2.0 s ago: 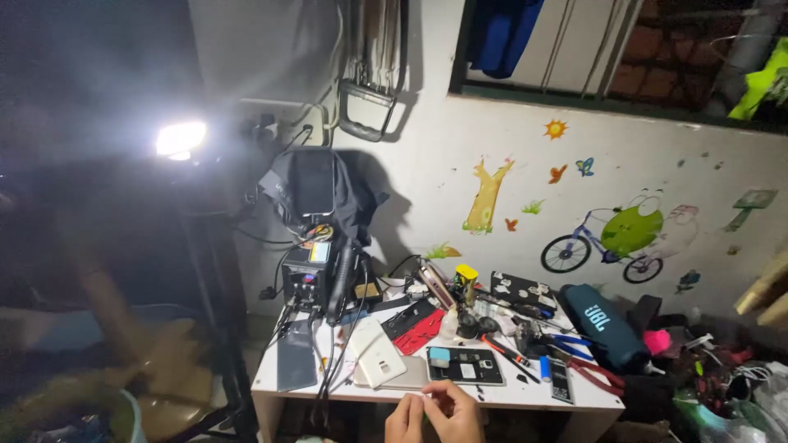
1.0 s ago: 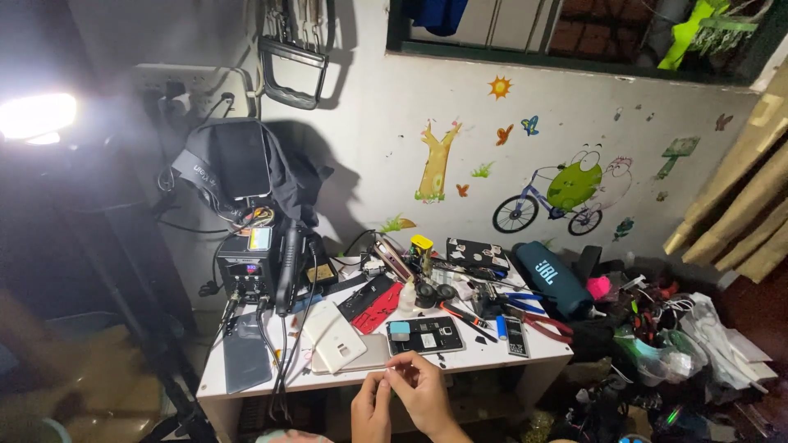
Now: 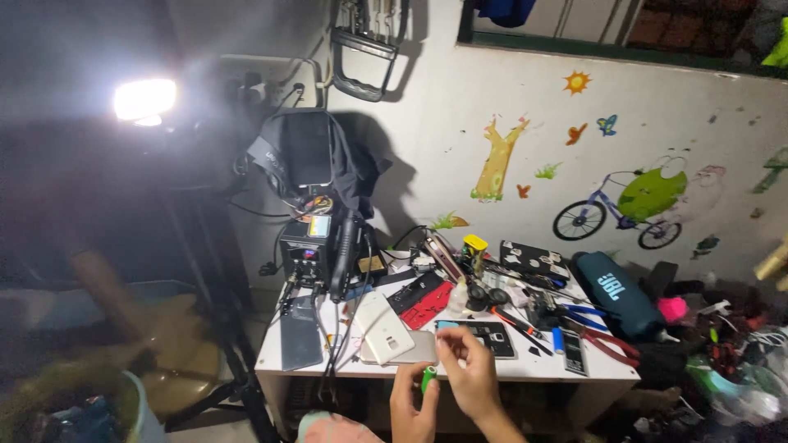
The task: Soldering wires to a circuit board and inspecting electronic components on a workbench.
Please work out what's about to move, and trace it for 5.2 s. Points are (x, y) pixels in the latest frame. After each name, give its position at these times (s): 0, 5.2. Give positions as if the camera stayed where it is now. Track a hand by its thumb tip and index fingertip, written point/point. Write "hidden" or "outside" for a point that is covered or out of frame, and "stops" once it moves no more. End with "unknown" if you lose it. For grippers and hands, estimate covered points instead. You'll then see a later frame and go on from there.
green cylindrical battery: (427, 380) (335, 376)
left hand: (432, 380)/(432, 366) (341, 380)/(342, 370)
right hand: (440, 343)/(436, 338) (691, 397)/(660, 368)

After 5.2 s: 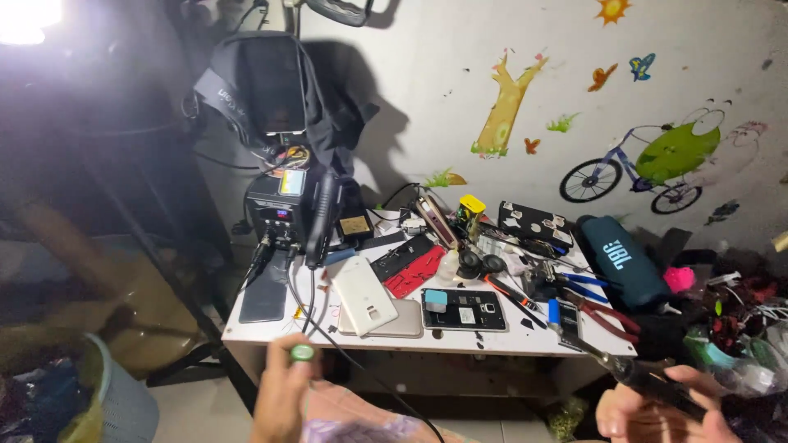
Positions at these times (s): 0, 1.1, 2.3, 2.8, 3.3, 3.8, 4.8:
green cylindrical battery: (300, 354) (434, 322) (439, 326) (444, 321) (444, 323) stops
black-handled soldering iron: (640, 374) (582, 334) (467, 310) stops
left hand: (306, 360)/(310, 347) (439, 330)/(437, 314) (444, 334)/(424, 309) (435, 339)/(414, 301) (432, 366)/(424, 367) (435, 358)/(442, 359) (431, 356)/(441, 350)
right hand: (707, 410)/(674, 372) (607, 370)/(589, 349) (435, 338)/(452, 311) (438, 328)/(452, 310) (441, 329)/(457, 317) (440, 333)/(455, 319) (439, 333)/(452, 321)

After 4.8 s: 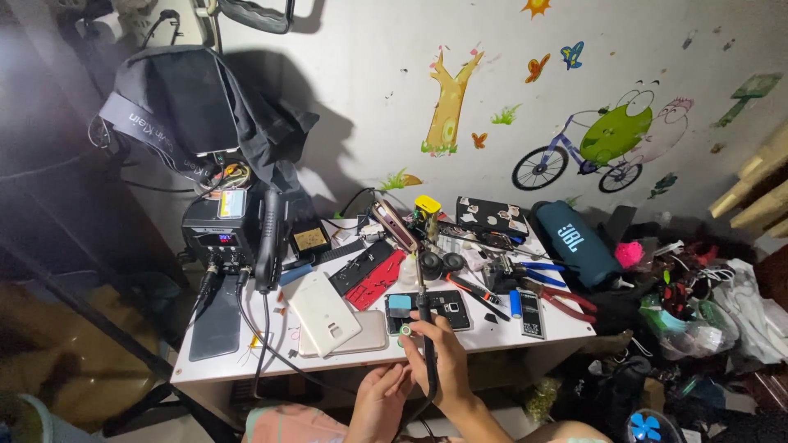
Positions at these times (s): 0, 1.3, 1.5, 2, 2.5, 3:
green cylindrical battery: (405, 333) (404, 333) (404, 333) (407, 333) (407, 328) (361, 368)
black-handled soldering iron: (425, 314) (421, 316) (423, 315) (423, 315) (427, 312) (382, 339)
left hand: (400, 362)/(411, 354) (401, 364)/(411, 351) (402, 363)/(411, 350) (401, 364)/(409, 349) (401, 362)/(411, 350) (380, 382)/(369, 348)
right hand: (403, 339)/(414, 326) (403, 341)/(409, 325) (401, 341)/(409, 324) (403, 341)/(410, 323) (405, 335)/(416, 321) (358, 377)/(368, 359)

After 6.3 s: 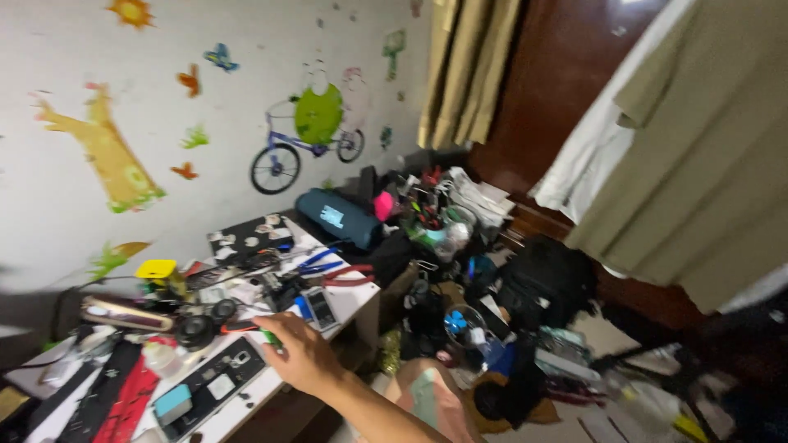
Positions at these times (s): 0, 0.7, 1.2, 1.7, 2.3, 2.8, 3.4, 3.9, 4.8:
green cylindrical battery: (271, 337) (271, 333) (272, 334) (272, 334) (272, 334) (256, 342) (226, 386) (198, 423) (199, 421)
right hand: (263, 343)/(254, 319) (279, 336)/(270, 313) (292, 332)/(274, 314) (286, 335)/(276, 311) (279, 338)/(269, 320) (264, 349)/(255, 320) (222, 401)/(224, 395) (190, 439)/(193, 427) (192, 434)/(187, 420)

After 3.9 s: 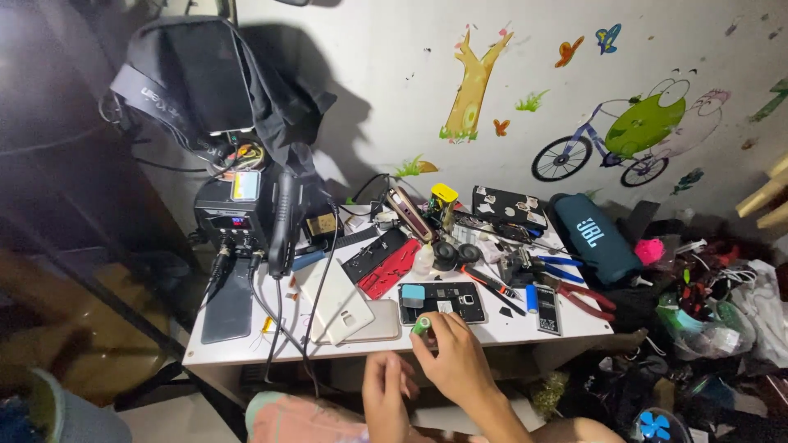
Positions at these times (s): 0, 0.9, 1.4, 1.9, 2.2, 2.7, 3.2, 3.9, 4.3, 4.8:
left hand: (391, 357)/(402, 370) (410, 347)/(414, 364) (411, 348)/(419, 357) (411, 349)/(409, 364) (413, 350)/(418, 355) (416, 352)/(420, 347) (417, 351)/(424, 345) (425, 375)/(423, 369) (422, 344)/(412, 318) (417, 340)/(416, 321)
right hand: (416, 335)/(421, 328) (419, 333)/(421, 320) (420, 330)/(419, 316) (422, 330)/(421, 309) (422, 332)/(416, 306) (422, 335)/(417, 318) (418, 336)/(423, 315) (418, 336)/(415, 322) (432, 330)/(418, 319) (432, 331)/(423, 315)

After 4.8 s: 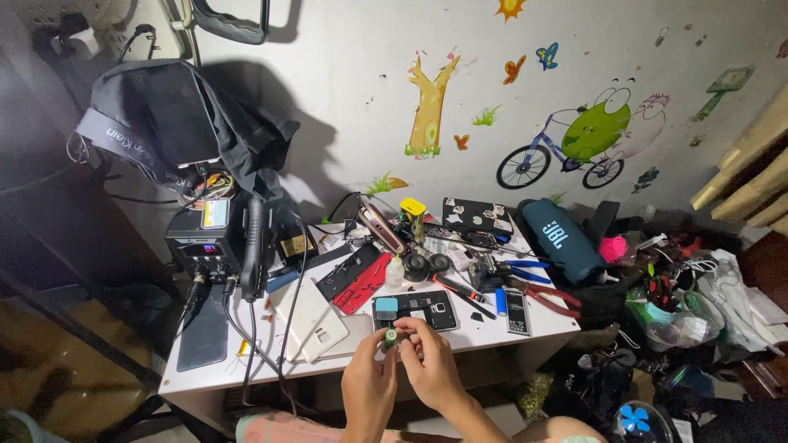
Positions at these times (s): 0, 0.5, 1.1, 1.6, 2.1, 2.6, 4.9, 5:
black-handled soldering iron: (291, 224) (291, 224) (291, 224) (291, 224) (291, 224) (279, 227) hidden (775, 261)
left hand: (391, 350)/(389, 332) (392, 350)/(391, 332) (386, 358)/(387, 324) (382, 352)/(375, 331) (381, 353)/(367, 330) (348, 414)/(334, 390) (282, 389)/(288, 365) (278, 392)/(284, 368)
right hand: (404, 340)/(396, 326) (402, 342)/(393, 330) (393, 338)/(393, 326) (390, 347)/(381, 326) (404, 307)/(396, 287) (282, 230)/(278, 220) outside outside

